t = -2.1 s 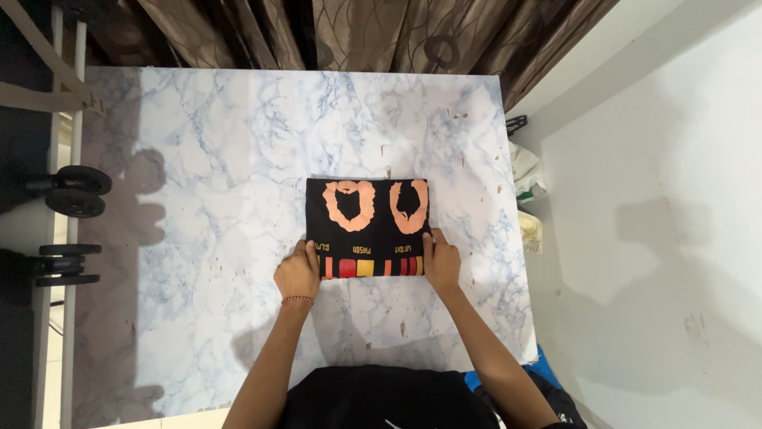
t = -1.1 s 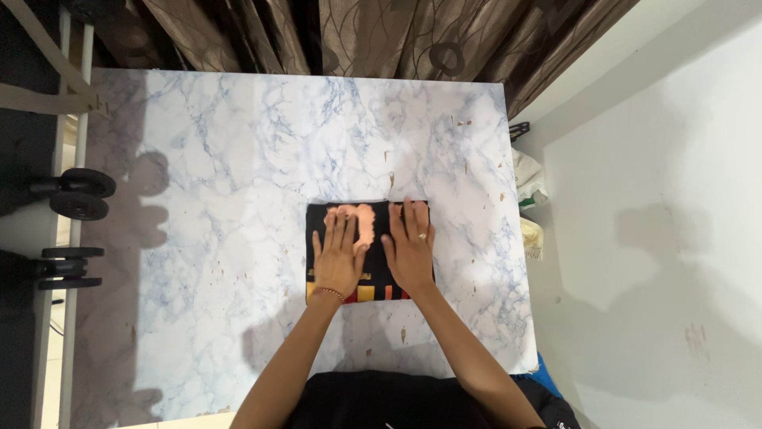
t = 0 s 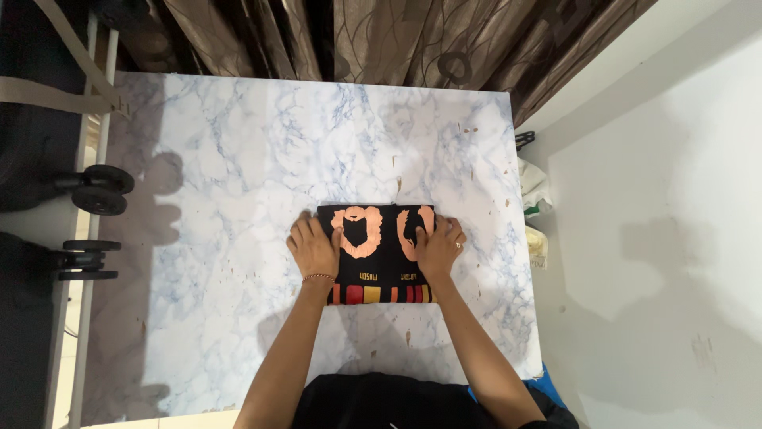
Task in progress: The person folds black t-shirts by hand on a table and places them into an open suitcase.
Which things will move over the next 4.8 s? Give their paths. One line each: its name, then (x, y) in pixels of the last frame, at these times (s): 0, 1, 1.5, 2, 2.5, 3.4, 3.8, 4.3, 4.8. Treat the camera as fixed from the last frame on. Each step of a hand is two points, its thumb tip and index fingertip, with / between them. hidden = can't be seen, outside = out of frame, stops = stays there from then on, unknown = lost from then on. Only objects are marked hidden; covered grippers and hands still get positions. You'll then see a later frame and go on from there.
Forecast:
black t-shirt with orange, red and yellow print: (376, 254) (367, 233) (368, 232) (368, 236) (369, 234) (373, 221) (374, 222) (375, 228) (365, 232)
left hand: (340, 229)/(317, 219) (304, 279)/(321, 272) (354, 213)/(345, 182) (361, 224)/(331, 189) (339, 247)/(307, 220) (306, 278)/(287, 253) (355, 259)/(328, 230) (358, 280)/(325, 245) (305, 225)/(279, 196)
right hand: (418, 232)/(438, 217) (438, 275)/(422, 267) (396, 208)/(401, 180) (385, 227)/(408, 195) (387, 224)/(408, 192) (412, 224)/(427, 229) (410, 216)/(425, 200) (382, 204)/(381, 175) (385, 252)/(413, 222)

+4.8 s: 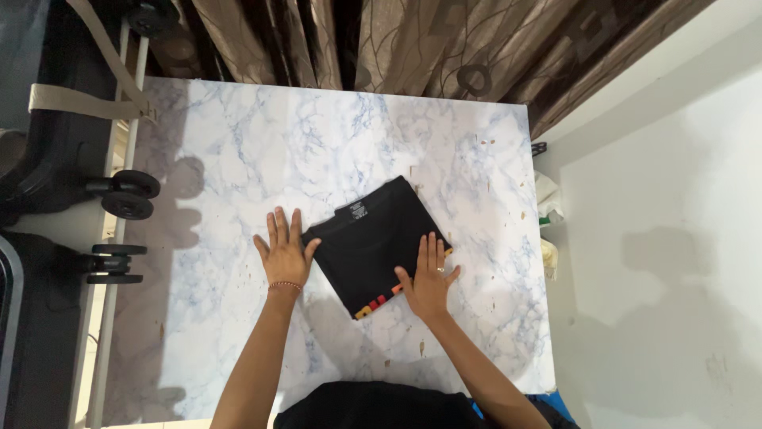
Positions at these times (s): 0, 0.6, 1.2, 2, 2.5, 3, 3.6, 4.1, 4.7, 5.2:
black t-shirt with orange, red and yellow print: (377, 247) (381, 251) (378, 256) (355, 351) (236, 273) outside outside outside outside outside
left hand: (320, 238)/(295, 210) (377, 291)/(352, 256) (354, 286)/(324, 255) (326, 384)/(298, 364) (162, 346)/(95, 296) outside outside outside outside outside
right hand: (397, 268)/(425, 238) (404, 242)/(413, 212) (406, 252)/(424, 228) (376, 341)/(398, 305) (268, 180)/(289, 155) outside outside outside outside outside

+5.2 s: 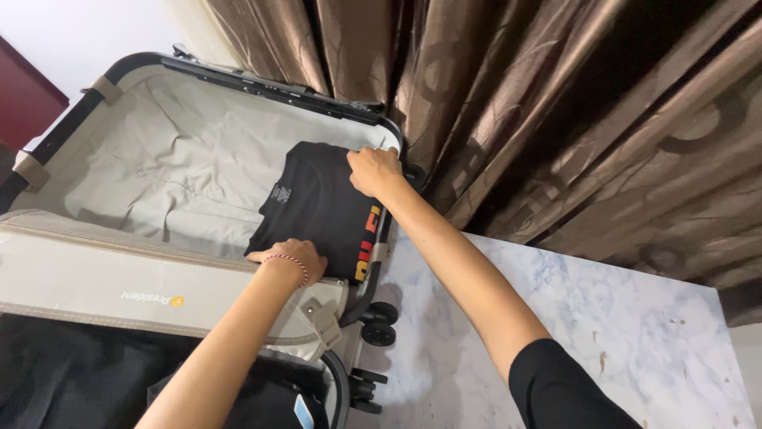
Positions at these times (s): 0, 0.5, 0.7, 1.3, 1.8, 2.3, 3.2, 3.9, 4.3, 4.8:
black t-shirt with orange, red and yellow print: (324, 211) (340, 209) (340, 209) hidden hidden hidden hidden hidden hidden hidden
left hand: (325, 260)/(304, 260) (430, 295)/(414, 271) (508, 380)/(496, 343) outside outside outside outside outside outside outside
right hand: (358, 174)/(359, 165) (490, 277)/(484, 266) (566, 395)/(556, 386) outside outside outside outside outside outside outside

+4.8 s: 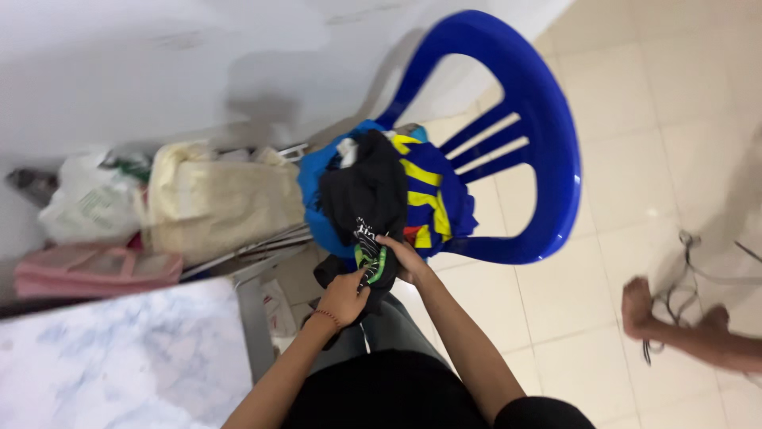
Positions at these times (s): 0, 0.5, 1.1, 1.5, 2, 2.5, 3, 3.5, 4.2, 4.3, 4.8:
black t-shirt with green print: (361, 220) (249, 276) (185, 351) (179, 368) (144, 427) (141, 381) (104, 343) (97, 363) (87, 423) outside outside
left hand: (366, 288)/(367, 269) (206, 401)/(165, 384) outside outside outside outside outside outside outside outside outside
right hand: (382, 234)/(376, 238) (232, 308)/(210, 305) outside outside outside outside outside outside outside outside outside

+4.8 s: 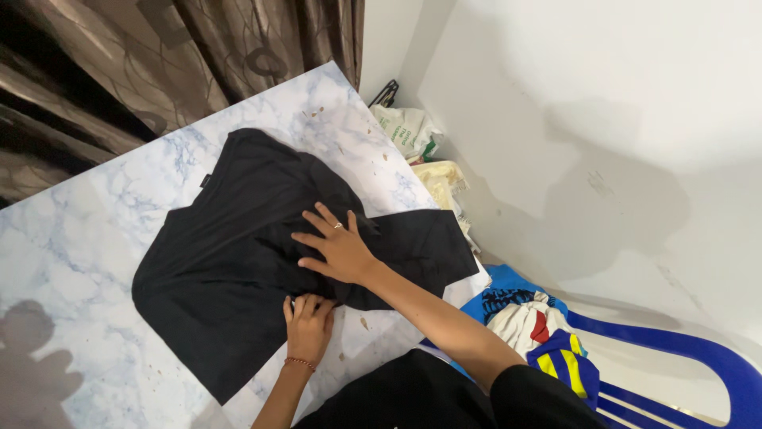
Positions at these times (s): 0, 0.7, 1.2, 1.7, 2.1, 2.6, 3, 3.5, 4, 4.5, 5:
black t-shirt with green print: (286, 244) (265, 262) (251, 258) (251, 263) (249, 263) (249, 267) (256, 264) (270, 266) (273, 268) (269, 267) (269, 259)
left hand: (330, 311)/(332, 303) (196, 354)/(196, 348) (158, 309)/(149, 293) (258, 324)/(245, 317) (279, 347)/(266, 347) (311, 389)/(294, 404) (302, 374)/(289, 370) (287, 357)/(241, 341) (267, 336)/(218, 331) (242, 322)/(198, 310) (225, 306)/(177, 285)
right hand: (303, 265)/(297, 237) (327, 273)/(320, 224) (337, 287)/(344, 249) (331, 254)/(340, 239) (327, 245)/(329, 232) (322, 234)/(306, 214) (330, 237)/(318, 206) (343, 235)/(334, 205) (352, 243)/(347, 212) (354, 253)/(354, 220) (360, 266)/(364, 232)

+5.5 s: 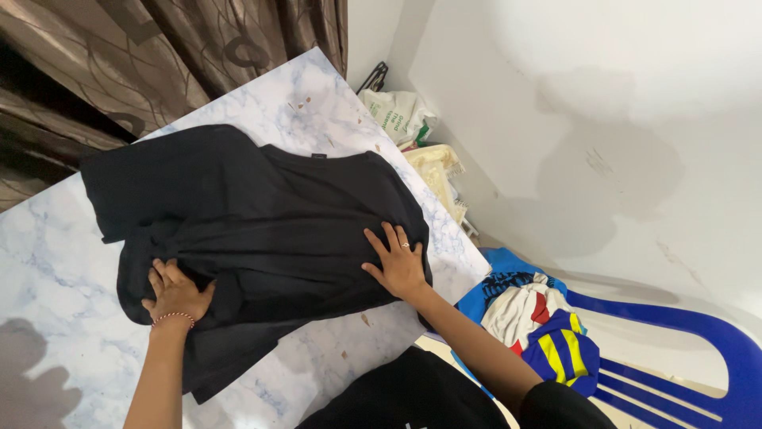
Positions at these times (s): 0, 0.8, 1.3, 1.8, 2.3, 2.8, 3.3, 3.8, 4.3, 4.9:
black t-shirt with green print: (268, 244) (303, 270) (304, 284) (287, 266) (285, 264) (269, 271) (267, 270) (254, 275) (258, 291) (271, 289)
left hand: (216, 284)/(168, 259) (271, 291)/(254, 254) (247, 339)/(202, 309) (183, 286)/(172, 263) (142, 321)/(129, 317) (65, 275)/(48, 271) (190, 310)/(129, 299) outside outside (115, 367)/(108, 372)
right hand: (363, 267)/(367, 230) (369, 233)/(366, 215) (292, 236)/(288, 193) (293, 192)/(301, 152) (275, 212)/(280, 172) (259, 266)/(253, 221) (287, 252)/(281, 209) (325, 225)/(324, 184) (318, 216)/(324, 181) (320, 228)/(314, 191)

